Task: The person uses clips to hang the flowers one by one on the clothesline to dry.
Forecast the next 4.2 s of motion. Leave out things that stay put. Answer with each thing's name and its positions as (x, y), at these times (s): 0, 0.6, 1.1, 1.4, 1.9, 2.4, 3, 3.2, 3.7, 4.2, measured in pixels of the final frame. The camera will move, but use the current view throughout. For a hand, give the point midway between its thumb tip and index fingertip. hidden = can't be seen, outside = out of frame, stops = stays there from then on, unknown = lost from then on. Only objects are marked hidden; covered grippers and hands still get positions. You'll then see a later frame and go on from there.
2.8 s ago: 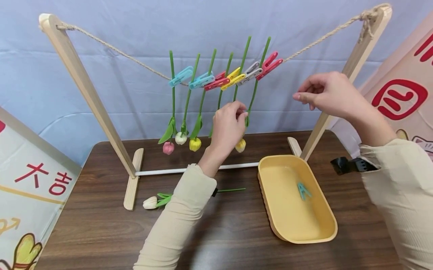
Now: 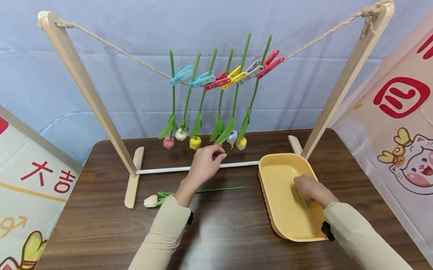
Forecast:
light blue clothespin: hidden (275, 175) (252, 176) (246, 170) (245, 164) (264, 161) (276, 170) (279, 170) (283, 171) (281, 173)
cream tulip with green stem: (196, 192) (196, 192) (196, 192) (196, 192) (196, 192) (196, 192) (196, 191) (196, 190) (207, 163) (239, 135)
left hand: (230, 154) (242, 168) (250, 173) (243, 169) (237, 167) (211, 184) (202, 185) (202, 186) (214, 163) (245, 136)

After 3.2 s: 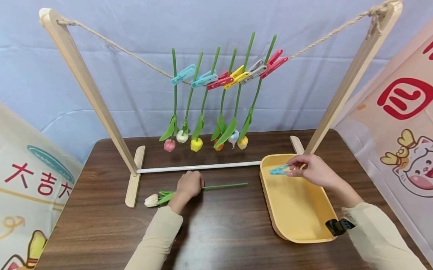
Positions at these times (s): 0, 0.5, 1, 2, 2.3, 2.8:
light blue clothespin: (281, 170) (285, 172) (283, 174) (292, 111) (294, 80) hidden
cream tulip with green stem: (198, 190) (208, 163) (242, 136) (261, 112) (263, 109) hidden
left hand: (204, 186) (215, 163) (247, 136) (268, 110) (270, 107) unknown
right hand: (292, 170) (297, 171) (295, 173) (306, 112) (312, 80) unknown

